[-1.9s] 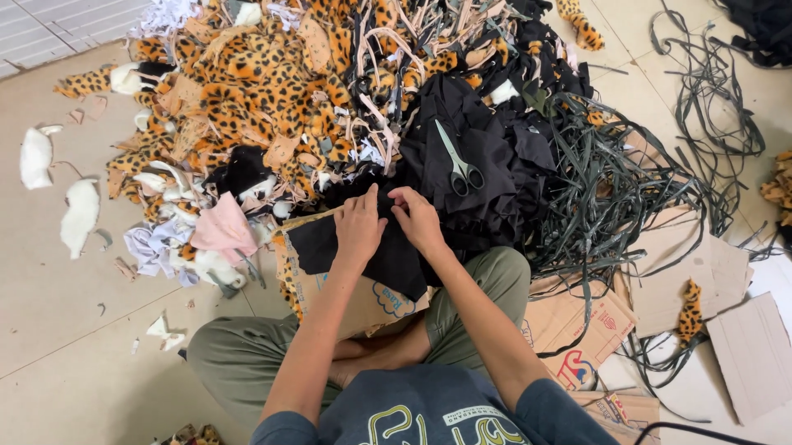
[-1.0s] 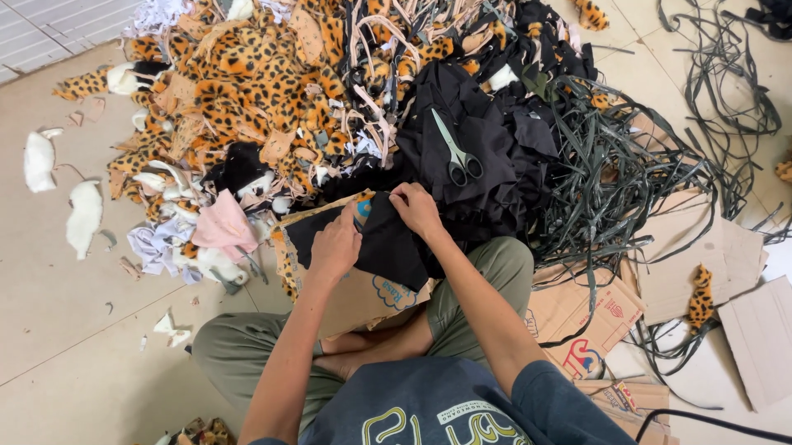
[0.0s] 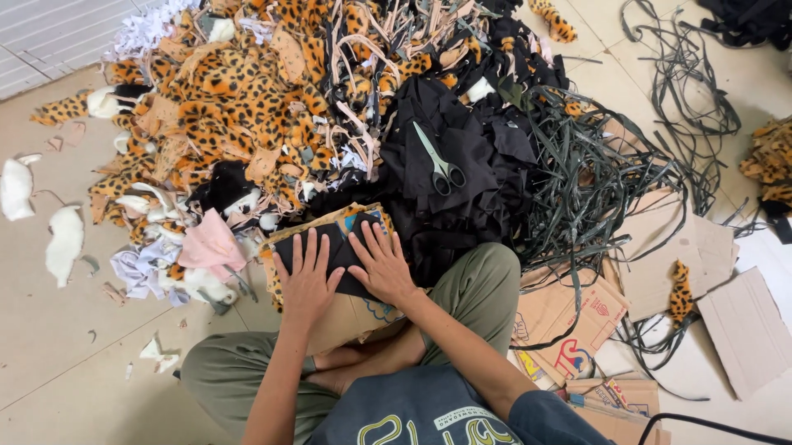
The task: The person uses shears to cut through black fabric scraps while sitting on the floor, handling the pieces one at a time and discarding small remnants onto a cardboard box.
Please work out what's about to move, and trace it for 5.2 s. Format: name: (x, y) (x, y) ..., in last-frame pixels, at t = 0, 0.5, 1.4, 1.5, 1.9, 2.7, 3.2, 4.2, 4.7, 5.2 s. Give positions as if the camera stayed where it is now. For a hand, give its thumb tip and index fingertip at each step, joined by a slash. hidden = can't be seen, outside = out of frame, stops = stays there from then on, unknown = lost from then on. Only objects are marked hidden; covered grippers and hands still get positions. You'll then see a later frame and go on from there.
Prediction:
scissors with dark handles: (438, 163) (438, 163) (438, 163) (434, 161) (433, 186) (432, 226) (431, 234) (419, 172) (455, 216) (451, 223)
angular black fabric scrap: (363, 262) (385, 270) stops
black fabric scrap: hidden hidden (405, 174) (409, 178) (418, 159) (392, 163) (384, 173) (424, 207) (405, 200) (396, 213)
left hand: (343, 267)/(326, 236) (340, 268)/(324, 237) (399, 161)/(394, 161) (402, 164)/(403, 163) (412, 131)/(412, 132) (390, 144)/(396, 134) (382, 155)/(394, 143) (419, 176)/(430, 175) (405, 200)/(422, 170) (413, 209)/(433, 171)
right hand: (349, 267)/(351, 234) (352, 258)/(352, 226) (421, 190)/(427, 175) (430, 181)/(428, 175) (434, 176)/(427, 173) (442, 243)/(449, 233) (438, 246)/(440, 240) (431, 216)/(449, 185) (450, 253)/(443, 230) (461, 254)/(437, 236)

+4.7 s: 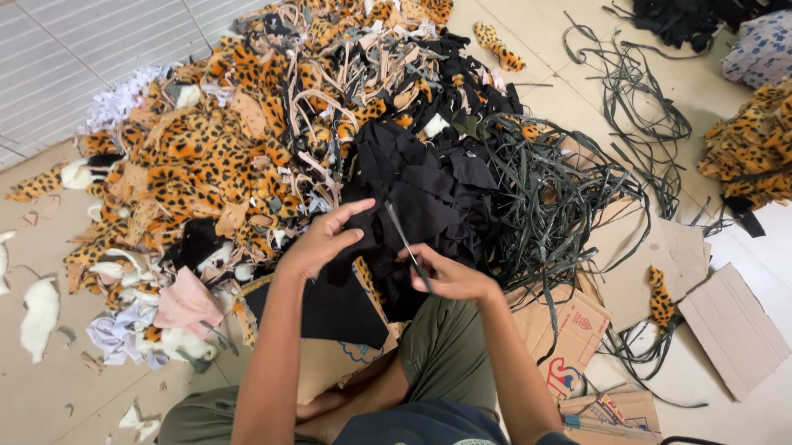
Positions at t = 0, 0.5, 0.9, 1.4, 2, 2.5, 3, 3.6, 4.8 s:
scissors with dark handles: (407, 247) (403, 256) (402, 253) (396, 251) (377, 247) (384, 210) (368, 253) (329, 313) (293, 308)
black fabric scrap: (359, 237) (349, 252) (353, 254) (357, 257) (351, 264) (356, 256) (315, 285) (283, 335) (285, 352)
left hand: (359, 237)/(371, 205) (366, 245)/(381, 206) (366, 247)/(378, 208) (368, 254)/(379, 218) (361, 253)/(375, 225) (362, 236)/(353, 196) (296, 264)/(308, 251) (256, 322)/(253, 325) (295, 367)/(261, 330)
right hand: (411, 283)/(403, 260) (420, 284)/(396, 267) (416, 278)/(394, 265) (410, 273)/(388, 263) (386, 263)/(375, 260) (371, 244)/(370, 219) (343, 296)/(347, 272) (315, 352)/(324, 327) (289, 346)/(284, 320)

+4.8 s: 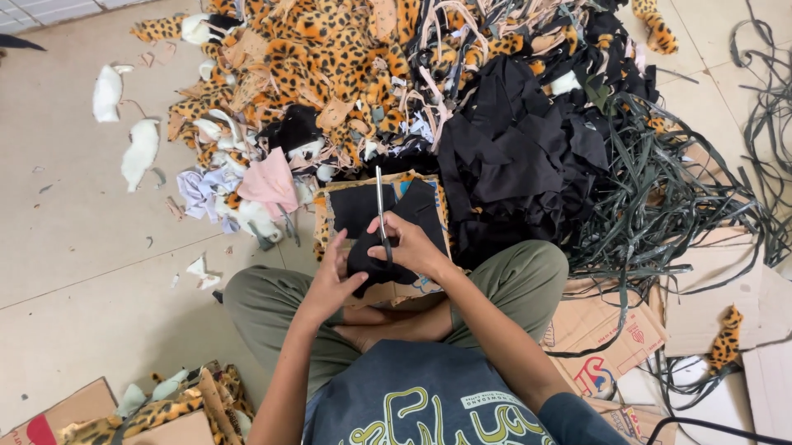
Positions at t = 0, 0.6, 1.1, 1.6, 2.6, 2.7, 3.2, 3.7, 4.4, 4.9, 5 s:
scissors with dark handles: (382, 222) (348, 224) (412, 238) (400, 260) (504, 132) (491, 134) (563, 154) (614, 117) (578, 131) (560, 107) (552, 106)
triangular black fabric scrap: hidden hidden hidden hidden hidden hidden (511, 170) (518, 164) (491, 160) (478, 167) (470, 166)
left hand: (369, 275)/(347, 232) (341, 277)/(327, 240) (337, 277)/(319, 247) (339, 276)/(324, 247) (429, 204)/(429, 190) (439, 191)/(440, 177) (485, 195)/(494, 179) (480, 167)/(474, 167) (446, 149)/(448, 149) (439, 191)/(436, 165) (425, 178)/(424, 157)
right hand: (370, 255)/(371, 231) (365, 244)/(352, 218) (424, 264)/(421, 244) (415, 272)/(412, 260) (491, 161)/(510, 142) (487, 160)/(500, 137) (543, 183)/(566, 165) (562, 142)/(582, 119) (537, 152)/(555, 137) (517, 140)/(534, 119) (512, 142)/(528, 120)

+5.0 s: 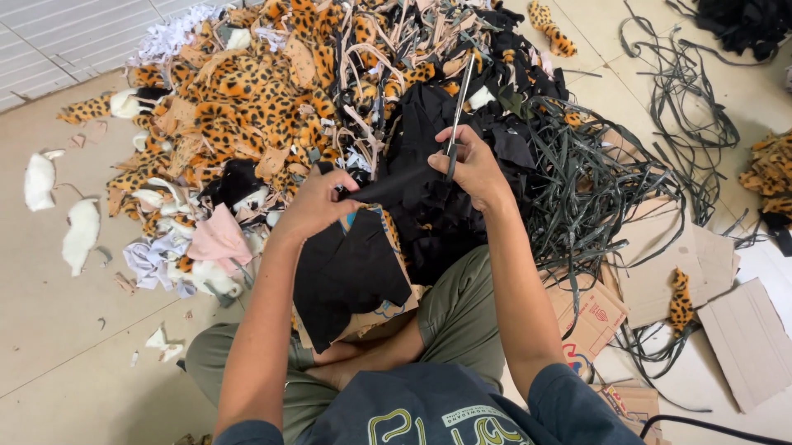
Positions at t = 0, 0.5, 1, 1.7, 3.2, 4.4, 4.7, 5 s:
scissors with dark handles: (455, 122) (379, 274) (378, 282) (353, 217) (432, 145) stops
triangular black fabric scrap: (397, 188) (338, 275) (327, 285) (302, 295) (345, 262) stops
left hand: (358, 207)/(353, 187) (310, 299)/(305, 286) (312, 309)/(308, 305) (308, 316)/(303, 292) (357, 226)/(355, 220) (381, 292)/(370, 257) (378, 293)/(369, 257) (371, 291)/(355, 257)
right hand: (428, 161)/(439, 138) (386, 308)/(388, 281) (386, 315)/(389, 289) (353, 243)/(361, 218) (443, 166)/(446, 155) (419, 307)/(418, 297) (408, 256)/(403, 255) (374, 260)/(365, 264)

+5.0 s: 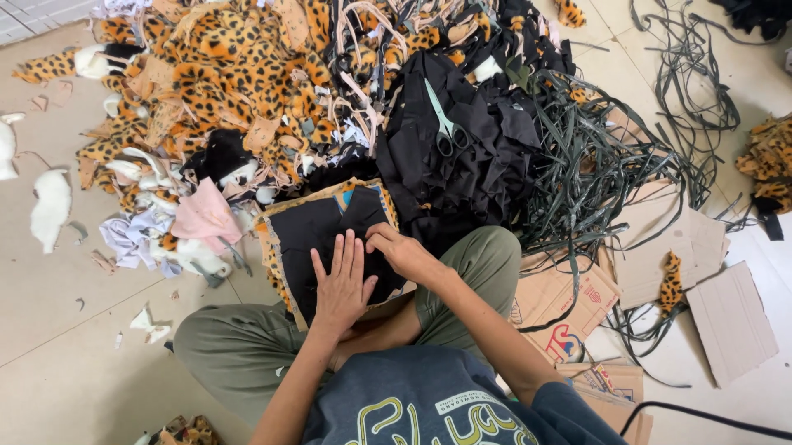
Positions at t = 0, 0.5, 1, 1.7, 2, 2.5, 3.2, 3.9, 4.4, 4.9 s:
black fabric strip: hidden hidden (420, 159) (360, 209) (330, 213) (338, 218) (329, 215) stops
long black fabric scrap: hidden hidden hidden hidden hidden hidden (426, 150) (454, 129) (513, 112) (452, 164)
left hand: (377, 275)/(362, 240) (387, 258)/(369, 224) (413, 163)/(405, 148) (337, 201)/(336, 196) (294, 220)/(287, 216) (342, 238)/(325, 209) (405, 199)/(399, 172) (359, 169)/(359, 180) (424, 159)/(423, 155) (422, 219)/(420, 200)
right hand: (381, 245)/(372, 248) (408, 213)/(408, 206) (444, 149)/(438, 141) (373, 196)/(372, 194) (367, 191)/(363, 186) (359, 212)/(352, 203) (426, 169)/(429, 163) (465, 112)/(458, 109) (434, 128)/(426, 122) (440, 222)/(437, 219)

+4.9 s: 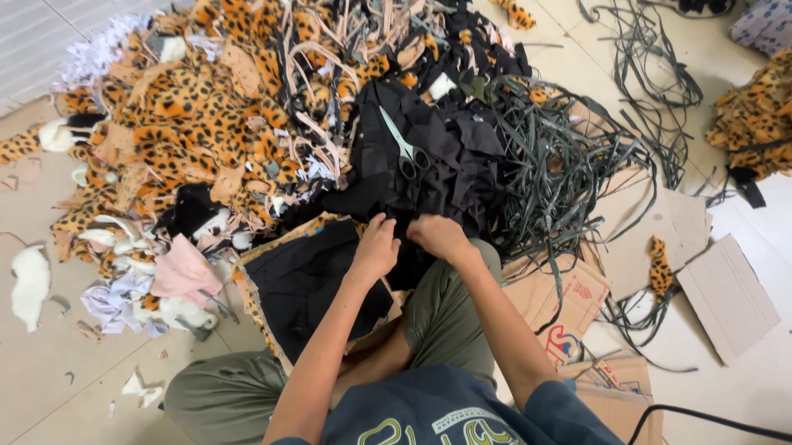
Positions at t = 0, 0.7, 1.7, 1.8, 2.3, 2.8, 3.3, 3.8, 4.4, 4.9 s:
scissors with dark handles: (405, 147) (405, 147) (405, 147) (405, 147) (405, 147) (405, 147) (393, 159) (404, 155) (401, 224) (382, 218)
long black fabric scrap: (384, 205) (362, 189) (271, 276) (288, 271) (290, 256) (290, 256) (290, 256) (290, 256) (290, 256) hidden
narrow black fabric scrap: hidden hidden hidden hidden hidden (360, 198) (349, 197) (351, 197) (359, 189) (362, 217)
left hand: (396, 241)/(392, 221) (349, 199)/(335, 183) (327, 290)/(304, 261) (330, 293)/(305, 265) (329, 258)/(306, 235) (347, 179)/(348, 179) (339, 191)/(348, 197) (339, 200)/(340, 198) (350, 189)/(352, 161) (365, 215)/(371, 189)
right hand: (416, 239)/(413, 237) (379, 175)/(371, 172) (320, 280)/(308, 252) (320, 283)/(309, 253) (385, 170)/(398, 152) (370, 211)/(360, 207) (409, 176)/(405, 154) (420, 177)/(423, 154) (415, 252)/(399, 234) (399, 240)/(378, 224)

